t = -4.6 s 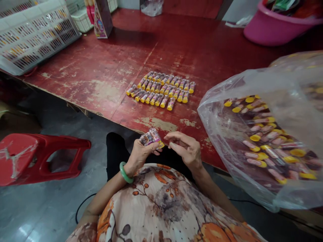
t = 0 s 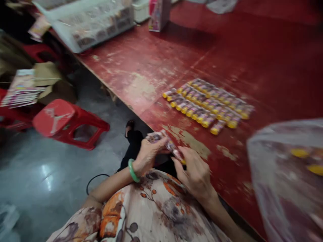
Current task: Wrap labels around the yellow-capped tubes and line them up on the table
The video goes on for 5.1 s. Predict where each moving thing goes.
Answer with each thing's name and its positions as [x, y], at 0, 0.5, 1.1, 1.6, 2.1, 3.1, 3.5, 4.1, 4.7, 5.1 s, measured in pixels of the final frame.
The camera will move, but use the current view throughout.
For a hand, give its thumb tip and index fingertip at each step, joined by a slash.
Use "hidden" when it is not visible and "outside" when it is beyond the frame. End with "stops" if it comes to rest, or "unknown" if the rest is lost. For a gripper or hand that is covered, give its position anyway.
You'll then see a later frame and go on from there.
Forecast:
stack of printed label sleeves: [155, 138] [149, 140] [141, 142] [169, 142] [170, 146] [173, 147] [177, 149] [180, 152] [190, 157] [199, 158]
yellow-capped tube: [176, 153] [166, 148] [155, 144] [183, 145] [185, 147] [186, 150] [189, 148] [227, 127] [230, 128] [230, 128]

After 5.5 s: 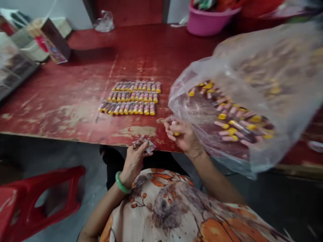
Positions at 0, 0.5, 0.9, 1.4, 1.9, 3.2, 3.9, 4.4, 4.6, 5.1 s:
stack of printed label sleeves: [144, 145] [133, 143] [128, 142] [129, 143] [125, 144] [129, 148] [130, 147] [130, 148] [128, 148] [130, 151]
yellow-capped tube: [175, 128] [149, 138] [153, 149] [149, 152] [141, 150] [138, 143] [140, 141] [157, 108] [156, 112] [156, 112]
left hand: [148, 141]/[147, 141] [137, 140]/[139, 139] [133, 138]/[134, 139] [134, 140]/[137, 140] [133, 143]/[135, 142] [142, 148]/[143, 146] [141, 144]/[145, 147] [135, 143]/[138, 144] [132, 142]/[136, 142] [130, 145]/[135, 142]
right hand: [171, 126]/[168, 122] [143, 140]/[145, 137] [149, 150]/[144, 144] [146, 153]/[142, 147] [141, 158]/[137, 145] [149, 151]/[143, 150] [145, 147]/[144, 141] [157, 113]/[158, 109] [171, 104]/[170, 102] unknown

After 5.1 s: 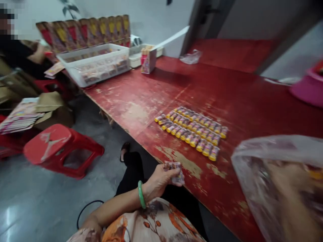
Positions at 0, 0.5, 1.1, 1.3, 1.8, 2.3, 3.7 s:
stack of printed label sleeves: [175, 173] [167, 168] [161, 164] [160, 162] [161, 163] [160, 166] [162, 165]
yellow-capped tube: hidden [229, 178] [186, 171] [187, 172] [179, 182] [178, 185] [172, 173]
left hand: [181, 169]/[181, 168] [175, 167]/[175, 165] [168, 165]/[169, 165] [167, 163]/[167, 163] [168, 163]/[168, 164] [169, 168]/[169, 168] [172, 171]/[173, 170]

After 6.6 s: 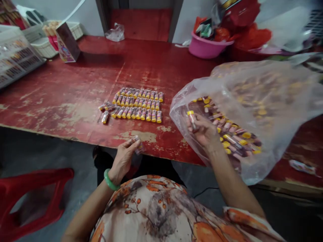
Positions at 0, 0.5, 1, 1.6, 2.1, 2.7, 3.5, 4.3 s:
stack of printed label sleeves: [137, 144] [130, 152] [123, 154] [130, 152] hidden hidden hidden hidden
yellow-capped tube: [192, 120] [148, 157] [141, 163] [141, 161] [135, 152] [132, 151] [133, 151] [113, 129]
left hand: [141, 141]/[140, 140] [129, 147]/[132, 145] [121, 148]/[126, 153] [128, 148]/[135, 149] [134, 149]/[137, 150] [134, 150]/[136, 152] [136, 150]/[138, 153] [118, 132]/[117, 132]
right hand: [192, 121]/[186, 116] [151, 159]/[148, 143] [143, 164]/[148, 155] [140, 163]/[145, 160] [142, 161]/[143, 151] [143, 158]/[138, 153] [143, 160]/[138, 157] [144, 156]/[140, 153]

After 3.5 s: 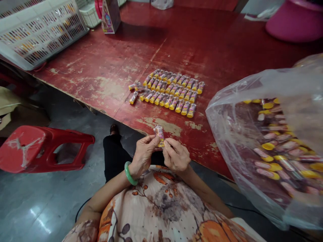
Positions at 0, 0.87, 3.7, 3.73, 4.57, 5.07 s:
yellow-capped tube: [160, 136] [140, 108] hidden hidden [138, 96] hidden
left hand: [161, 136]/[161, 140] [144, 113]/[142, 113] unknown
right hand: [165, 148]/[161, 143] [166, 144]/[163, 140] [189, 130]/[189, 126] [189, 130]/[189, 126] [182, 132]/[182, 124] [241, 176]/[238, 168]

